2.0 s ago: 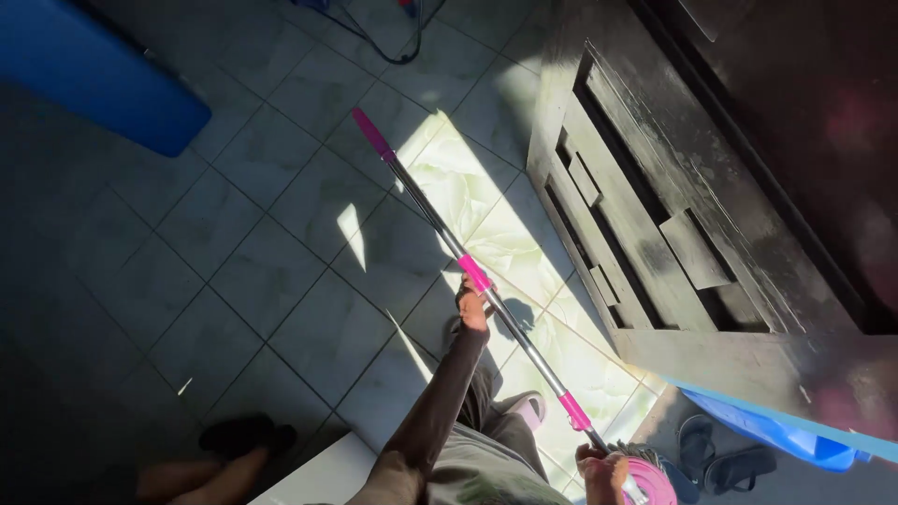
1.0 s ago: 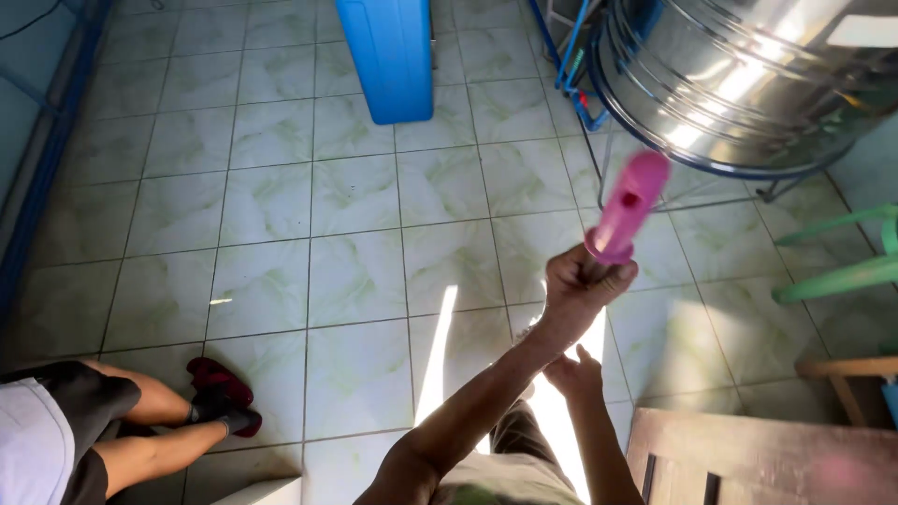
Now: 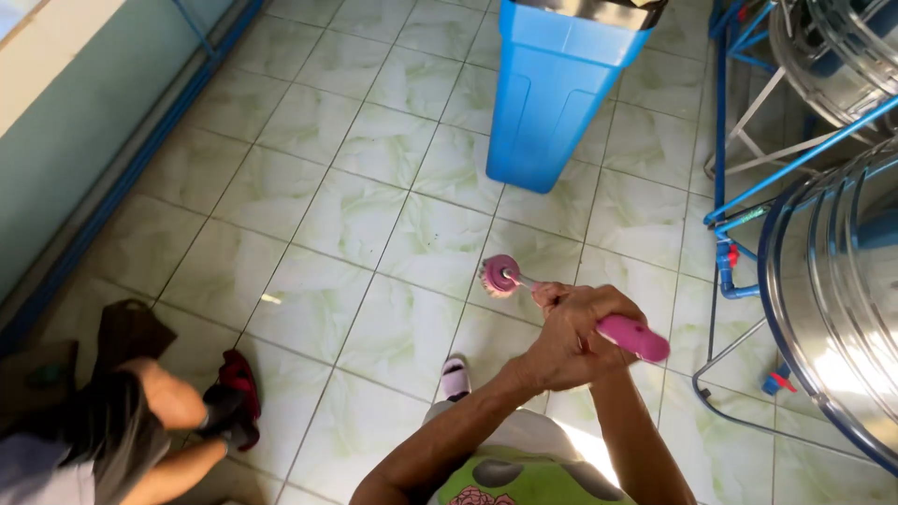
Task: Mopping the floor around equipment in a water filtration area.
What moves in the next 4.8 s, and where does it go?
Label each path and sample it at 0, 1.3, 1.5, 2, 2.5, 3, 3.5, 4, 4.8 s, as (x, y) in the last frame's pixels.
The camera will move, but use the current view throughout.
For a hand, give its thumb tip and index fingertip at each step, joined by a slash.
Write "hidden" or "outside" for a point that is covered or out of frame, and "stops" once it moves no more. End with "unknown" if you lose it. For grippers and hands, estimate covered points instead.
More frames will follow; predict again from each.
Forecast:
pink spin mop: (539, 289) outside outside outside outside outside outside outside outside
left hand: (639, 356)/(636, 327) outside outside outside outside outside outside outside outside
right hand: (563, 275)/(552, 278) (401, 5)/(403, 11) outside outside outside outside outside outside outside

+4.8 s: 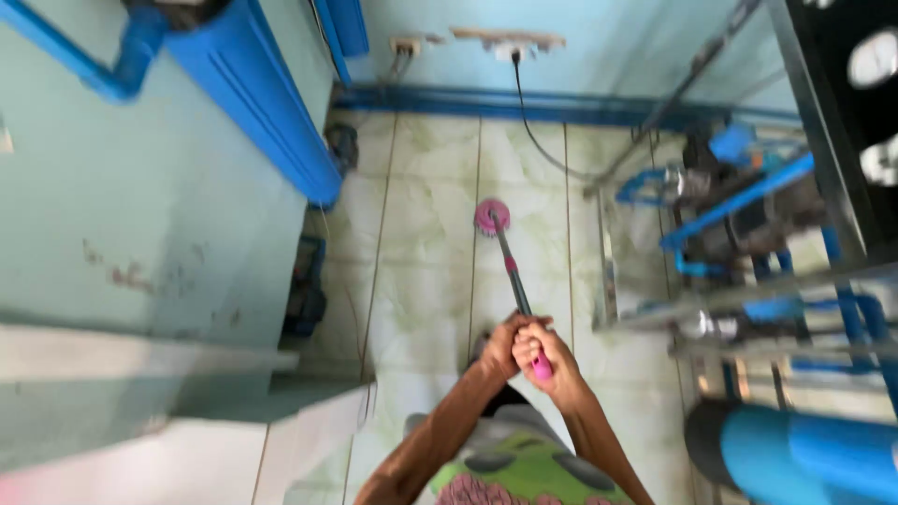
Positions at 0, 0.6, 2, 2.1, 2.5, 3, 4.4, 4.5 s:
pink spin mop: (511, 265) (507, 143) (481, 136) (481, 123) (471, 143) (460, 113) (431, 120) (424, 117)
left hand: (539, 330)/(553, 332) (530, 187)/(544, 189) (496, 174)/(493, 172) (495, 162)/(492, 161) (486, 184)/(477, 180) (477, 154)/(475, 154) (461, 158)/(465, 162) (455, 148)/(458, 151)
right hand: (529, 330)/(536, 342) (523, 211)/(530, 215) (498, 171)/(495, 172) (497, 157)/(496, 156) (489, 183)/(487, 186) (479, 144)/(477, 145) (468, 146)/(461, 145) (461, 137)/(455, 136)

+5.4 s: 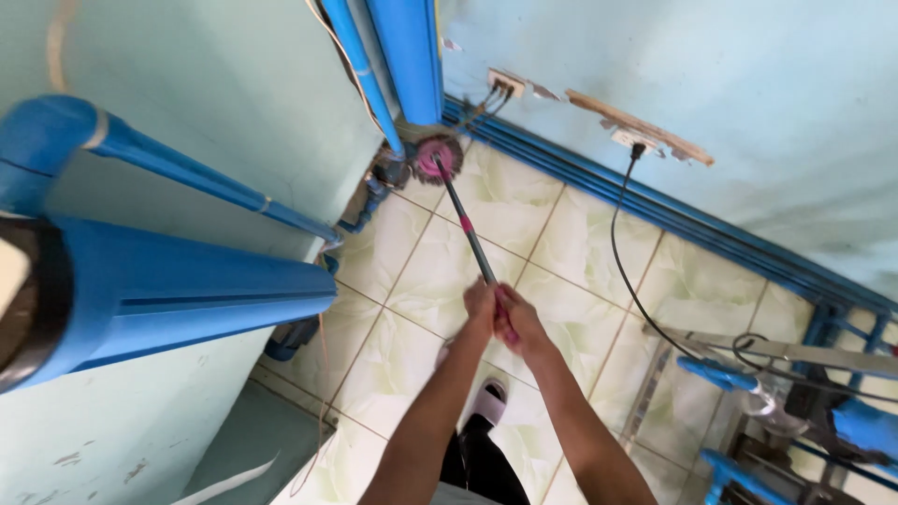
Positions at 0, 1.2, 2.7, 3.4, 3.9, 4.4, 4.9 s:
pink spin mop: (467, 226) (525, 206) (492, 304) (471, 343) (441, 318) (435, 320) (432, 328)
left hand: (495, 280)/(492, 279) (574, 259)/(560, 257) (533, 362)/(532, 359) (517, 390)/(514, 385) (492, 365)/(493, 362) (481, 361)/(484, 360) (468, 377)/(473, 377)
right hand: (503, 293)/(497, 283) (598, 268)/(589, 261) (547, 391)/(535, 374) (537, 432)/(519, 410) (509, 402)/(495, 386) (497, 391)/(484, 375) (481, 402)/(474, 393)

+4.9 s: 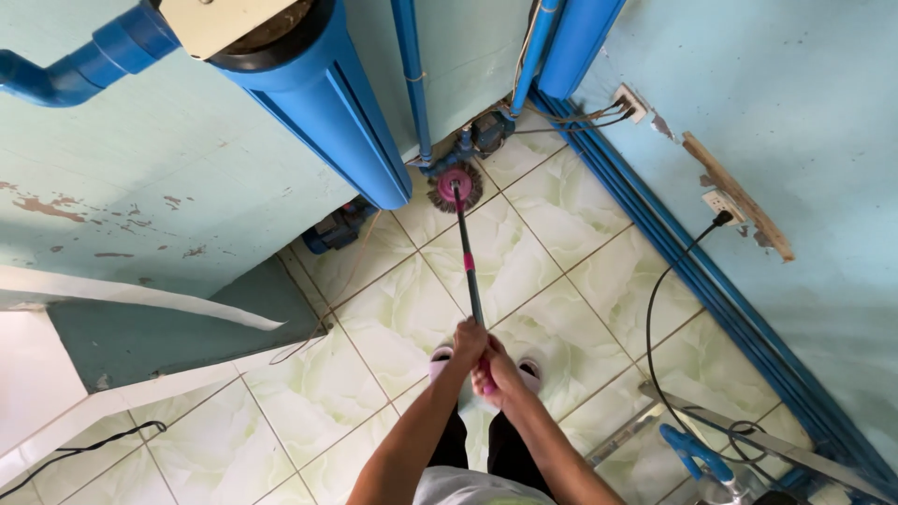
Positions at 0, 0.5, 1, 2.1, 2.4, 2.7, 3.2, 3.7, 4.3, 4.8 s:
pink spin mop: (469, 262) (477, 262) (507, 260) (558, 272) (578, 241) (553, 253) (515, 246) (499, 254) (479, 263) (461, 288)
left hand: (477, 321)/(479, 325) (484, 321)/(487, 326) (505, 319)/(506, 322) (538, 324)/(538, 326) (558, 292)/(557, 299) (518, 314)/(520, 321) (492, 315)/(496, 302) (497, 328)/(499, 315) (490, 332)/(489, 318) (483, 367)/(479, 351)
right hand: (484, 340)/(481, 332) (493, 347)/(490, 334) (510, 341)/(511, 328) (540, 348)/(539, 337) (559, 305)/(553, 300) (544, 312)/(539, 314) (496, 306)/(492, 311) (502, 317)/(499, 321) (489, 328)/(490, 334) (483, 353)/(484, 354)

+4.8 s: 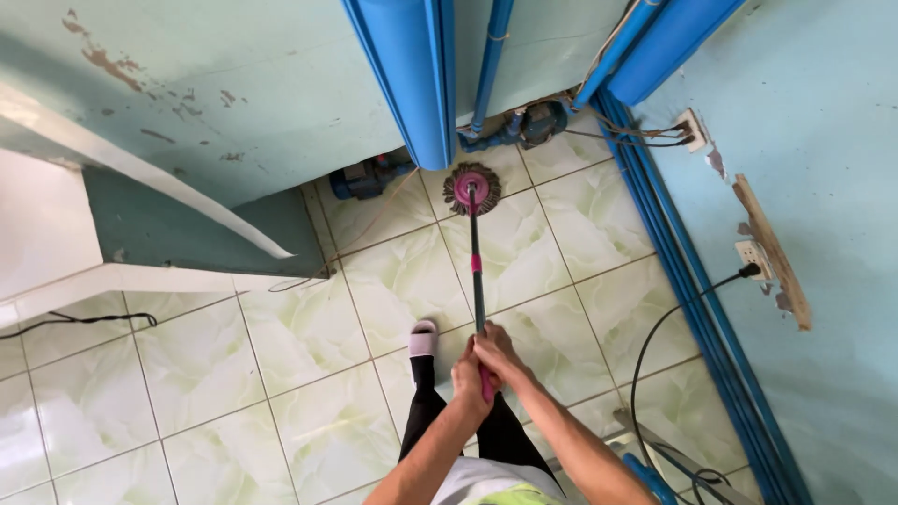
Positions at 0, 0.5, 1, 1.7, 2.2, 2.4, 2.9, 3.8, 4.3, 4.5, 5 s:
pink spin mop: (476, 264) (465, 271) (456, 244) (437, 281) (382, 310) (381, 316) (343, 325) (371, 313) (389, 347) (407, 326) (454, 340)
left hand: (477, 344)/(477, 328) (478, 348)/(478, 336) (463, 315)/(475, 326) (437, 360)/(444, 349) (393, 398)/(391, 378) (386, 398)/(387, 380) (349, 409)/(355, 392) (354, 385)/(365, 370) (348, 422)/(360, 416) (366, 387)/(378, 383) (403, 400)/(417, 395)
right hand: (479, 331)/(480, 333) (479, 333)/(481, 333) (469, 310)/(473, 308) (445, 344)/(449, 344) (395, 381)/(395, 383) (392, 381)/(387, 379) (354, 390)/(353, 387) (364, 363)/(368, 361) (361, 402)/(368, 388) (376, 370)/(381, 361) (414, 382)/(417, 376)

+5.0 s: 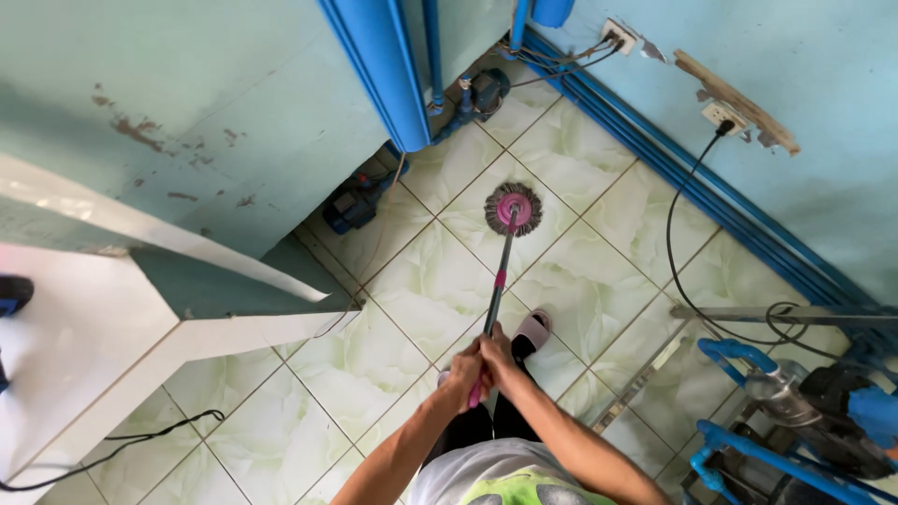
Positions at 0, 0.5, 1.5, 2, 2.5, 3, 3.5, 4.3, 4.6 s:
pink spin mop: (501, 279) (544, 266) (582, 186) (549, 145) (530, 165) (532, 256) (541, 283) (639, 166) (639, 183)
left hand: (481, 345)/(491, 338) (533, 336)/(540, 328) (590, 241)/(570, 222) (546, 194)/(537, 191) (529, 208)/(530, 209) (524, 302)/(521, 288) (529, 325)/(527, 321) (621, 211)/(607, 214) (626, 229)/(611, 233)
right hand: (482, 335)/(482, 330) (530, 328)/(528, 318) (594, 264)/(588, 262) (551, 200)/(551, 200) (533, 214)/(533, 213) (519, 323)/(514, 326) (521, 344)/(515, 348) (606, 214)/(606, 214) (606, 239)/(609, 237)

